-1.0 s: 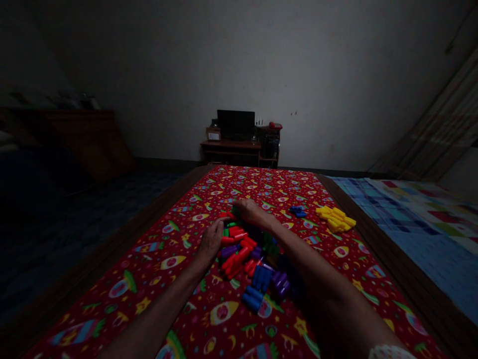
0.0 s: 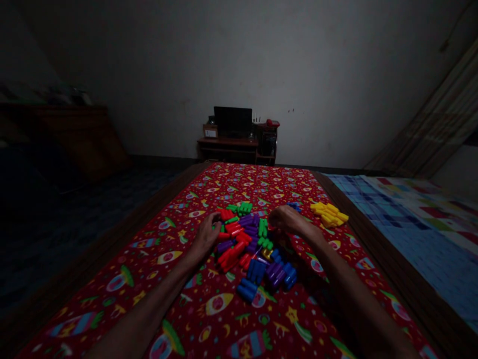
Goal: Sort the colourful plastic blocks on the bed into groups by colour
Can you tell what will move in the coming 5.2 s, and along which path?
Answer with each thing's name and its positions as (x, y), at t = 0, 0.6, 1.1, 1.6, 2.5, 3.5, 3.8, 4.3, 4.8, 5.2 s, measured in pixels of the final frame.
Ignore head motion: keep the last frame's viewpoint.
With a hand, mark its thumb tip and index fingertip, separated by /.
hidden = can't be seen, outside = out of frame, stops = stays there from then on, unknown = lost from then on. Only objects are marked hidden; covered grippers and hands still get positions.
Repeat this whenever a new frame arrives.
small blue block: (274, 225) (279, 214) (288, 210) (292, 213) (292, 213) hidden hidden hidden hidden hidden
blue plastic block: (276, 257) (276, 257) (276, 257) (279, 261) (296, 229) (298, 212) stops
blue plastic block: (289, 277) (289, 277) (289, 277) (289, 277) (289, 277) (289, 277) (289, 277) (282, 253) (276, 233) (267, 221)
purple plastic block: (275, 276) (275, 276) (275, 276) (274, 281) (281, 306) (281, 306) (281, 306) (279, 303) (265, 235) (253, 229)
right hand: (277, 223)/(272, 227) (281, 220)/(280, 217) (293, 210)/(293, 211) (279, 278)/(274, 263) (302, 224)/(297, 227) (304, 208)/(300, 206) (306, 213)/(303, 209) (294, 310)/(280, 288) (273, 235)/(268, 230) (268, 228)/(259, 213)

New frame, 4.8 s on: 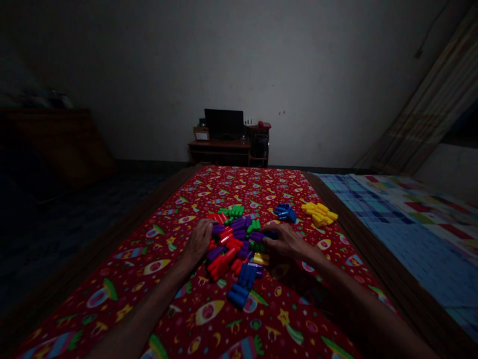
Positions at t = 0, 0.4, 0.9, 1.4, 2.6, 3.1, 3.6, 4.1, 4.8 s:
blue plastic block: (269, 235) (258, 223) (256, 218) (283, 207) hidden hidden hidden hidden hidden
purple plastic block: (257, 237) (245, 232) (244, 231) (244, 231) (244, 231) (244, 231) (244, 231) (244, 231) hidden
blue plastic block: (247, 275) (247, 275) (247, 275) (247, 275) (276, 213) (282, 213) (282, 213) hidden hidden
blue plastic block: (238, 295) (238, 295) (238, 295) (238, 295) (238, 295) (238, 295) (232, 282) (275, 216) (278, 215)
right hand: (265, 238)/(260, 233) (260, 230)/(250, 216) (259, 225)/(253, 212) (286, 209)/(286, 200) (273, 219)/(267, 212) (258, 229)/(254, 232) (238, 284)/(228, 276) (277, 216)/(272, 219) (243, 236)/(240, 224)

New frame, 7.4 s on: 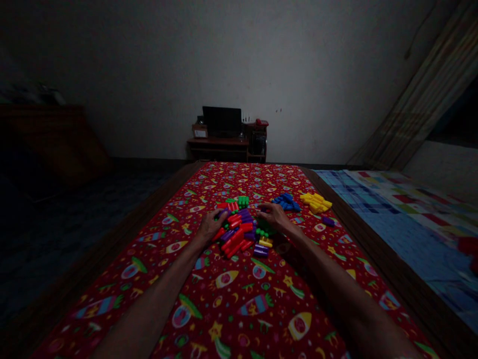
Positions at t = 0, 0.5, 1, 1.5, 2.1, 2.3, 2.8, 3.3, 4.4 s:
purple plastic block: hidden (250, 234) (270, 227) (293, 219) (318, 228) (327, 231) (327, 231) (327, 231) hidden
purple plastic block: (261, 250) (261, 250) (261, 250) (261, 250) (261, 250) (262, 248) (265, 243) (268, 238) (330, 222)
left hand: (228, 213)/(228, 214) (223, 211)/(227, 207) (222, 211)/(227, 208) (222, 211)/(227, 209) (223, 211)/(227, 210) (223, 211)/(228, 210) (222, 211)/(228, 210) (222, 211)/(228, 211) (260, 247)/(263, 239)
right hand: (258, 214)/(256, 208) (323, 227)/(320, 225) (248, 241)/(243, 232) (292, 213)/(289, 219) (309, 223)/(304, 220) (256, 249)/(249, 246) (259, 250)/(248, 242) (268, 240)/(271, 240) (330, 218)/(328, 218)

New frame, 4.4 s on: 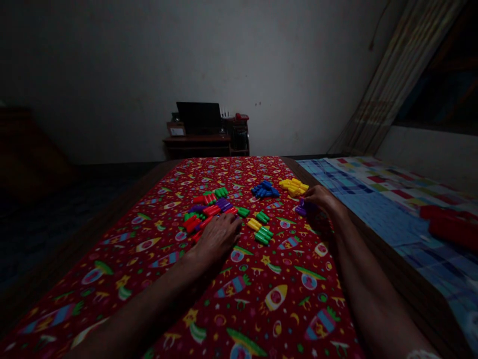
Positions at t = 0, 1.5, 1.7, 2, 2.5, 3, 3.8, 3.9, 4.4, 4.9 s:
blue plastic block: (221, 221) (221, 221) (221, 221) (221, 221) (218, 220) (264, 186) (265, 188) (265, 188) (263, 190) hidden
purple plastic block: hidden hidden hidden hidden hidden (225, 207) (225, 207) (225, 207) (225, 207) (253, 190)
left hand: (237, 234)/(241, 226) (220, 220)/(222, 219) (199, 220)/(197, 225) (204, 228)/(206, 230) (203, 231)/(210, 227) (203, 231)/(207, 227) (204, 231)/(209, 225) (205, 231)/(208, 226) (213, 216)/(216, 213) (209, 210)/(211, 205)

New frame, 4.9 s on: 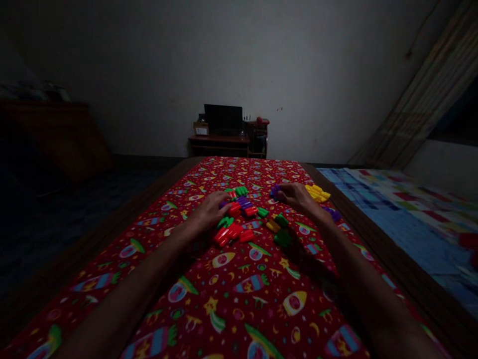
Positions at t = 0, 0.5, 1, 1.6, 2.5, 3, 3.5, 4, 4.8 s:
purple plastic block: (275, 191) (328, 215) (328, 215) (327, 216) hidden hidden hidden hidden hidden
purple plastic block: hidden hidden hidden hidden (216, 206) (216, 206) (221, 208) (234, 211) (328, 204)
left hand: (232, 205)/(233, 201) (231, 208)/(234, 206) (224, 206)/(228, 207) (218, 204)/(223, 212) (205, 194)/(213, 201) (208, 198)/(212, 198) (222, 209)/(222, 202) (236, 215)/(236, 205) (258, 228)/(262, 226)
right hand: (280, 195)/(280, 201) (338, 221)/(333, 217) (300, 206)/(298, 210) (250, 209)/(247, 201) (337, 215)/(335, 212) (340, 220)/(339, 219) (341, 210)/(339, 213) (276, 224)/(270, 220) (318, 207)/(323, 209)

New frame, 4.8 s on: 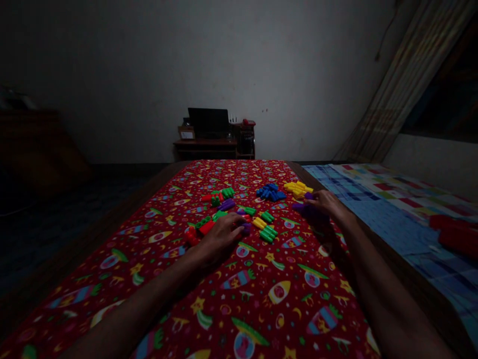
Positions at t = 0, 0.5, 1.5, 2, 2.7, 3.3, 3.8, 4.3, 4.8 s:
purple plastic block: (240, 213) (240, 213) (240, 213) (240, 213) (240, 214) (303, 201) hidden hidden hidden
purple plastic block: (227, 204) (227, 204) (227, 204) (227, 204) (227, 204) (227, 204) (227, 204) (223, 207) (227, 215)
left hand: (244, 227)/(248, 224) (247, 221)/(246, 215) (242, 221)/(249, 223) (218, 212)/(222, 209) (218, 222)/(222, 217) (218, 220)/(222, 216) (217, 220)/(222, 217) (216, 219)/(220, 219) (223, 221)/(227, 212)
right hand: (301, 201)/(306, 204) (303, 191)/(304, 198) (306, 204)/(302, 204) (271, 218)/(272, 225) (242, 215)/(241, 214) (304, 195)/(305, 197) (304, 187)/(303, 193) (225, 210)/(222, 209) (231, 222)/(226, 210)

